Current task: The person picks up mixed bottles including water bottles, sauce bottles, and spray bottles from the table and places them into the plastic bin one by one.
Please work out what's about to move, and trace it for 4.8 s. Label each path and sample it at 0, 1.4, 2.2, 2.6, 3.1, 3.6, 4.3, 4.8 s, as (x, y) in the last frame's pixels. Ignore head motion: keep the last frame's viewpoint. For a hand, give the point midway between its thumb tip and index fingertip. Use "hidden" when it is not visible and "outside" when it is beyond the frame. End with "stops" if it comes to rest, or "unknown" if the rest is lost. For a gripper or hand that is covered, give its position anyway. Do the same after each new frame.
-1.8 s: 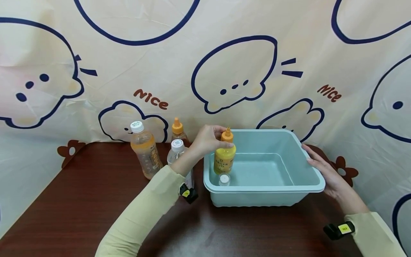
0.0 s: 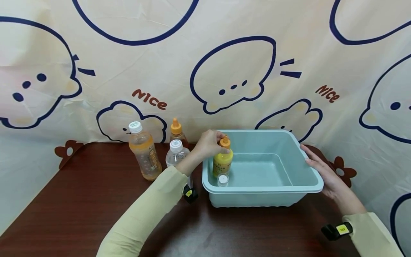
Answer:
left hand: (224, 146) (224, 147) (224, 144) (222, 141) (222, 137) (217, 133) (205, 127) (197, 126)

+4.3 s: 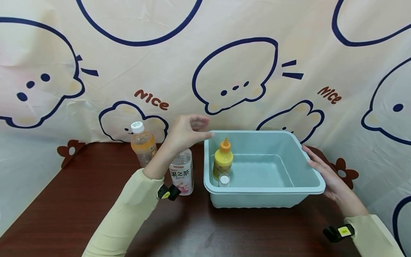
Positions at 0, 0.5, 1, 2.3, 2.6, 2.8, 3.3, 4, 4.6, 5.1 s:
left hand: (207, 128) (199, 127) (193, 129) (182, 137) (181, 140) (181, 141) (181, 143) stops

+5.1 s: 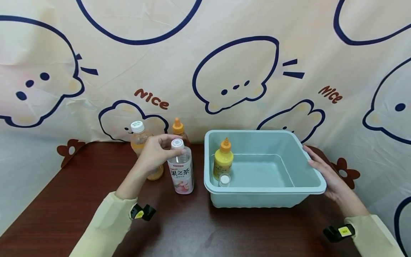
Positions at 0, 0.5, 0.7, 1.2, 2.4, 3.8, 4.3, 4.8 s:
clear peach tea bottle with white cap: (180, 168) (181, 166) (181, 164) (179, 160) (177, 147) (172, 137) (178, 133) (185, 130)
left hand: (178, 144) (177, 141) (176, 139) (176, 133) (174, 117) (167, 101) (171, 95) (177, 91)

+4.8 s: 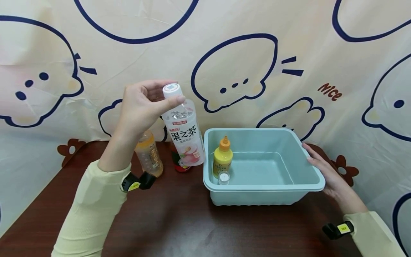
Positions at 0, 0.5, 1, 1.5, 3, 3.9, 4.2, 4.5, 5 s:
clear peach tea bottle with white cap: (184, 128) (192, 128) (202, 129) (211, 130) (242, 141) (247, 155) (246, 158) (246, 161) (246, 164)
left hand: (175, 90) (185, 90) (195, 92) (206, 93) (246, 109) (254, 129) (253, 133) (253, 136) (252, 139)

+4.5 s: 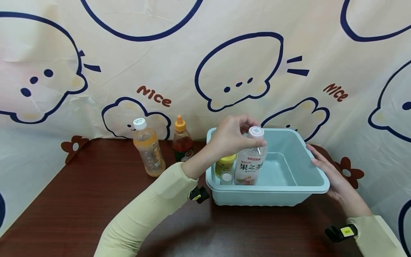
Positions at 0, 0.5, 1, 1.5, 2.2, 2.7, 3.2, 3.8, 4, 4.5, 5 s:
clear peach tea bottle with white cap: (250, 161) (249, 165) (248, 168) (248, 170) (248, 173) (248, 176) stops
left hand: (257, 136) (256, 139) (254, 144) (254, 147) (255, 153) (254, 155) (255, 155) (256, 155) (255, 154) (250, 147) (243, 142)

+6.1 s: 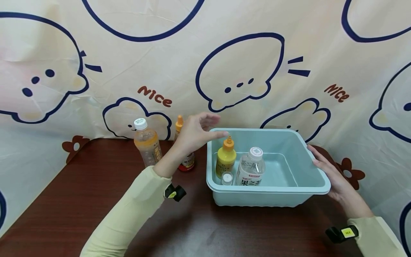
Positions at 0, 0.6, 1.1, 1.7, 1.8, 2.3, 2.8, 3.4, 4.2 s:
left hand: (219, 125) (203, 117) (189, 112) (181, 111) (181, 112) (179, 116) (179, 120) (180, 124) (180, 127)

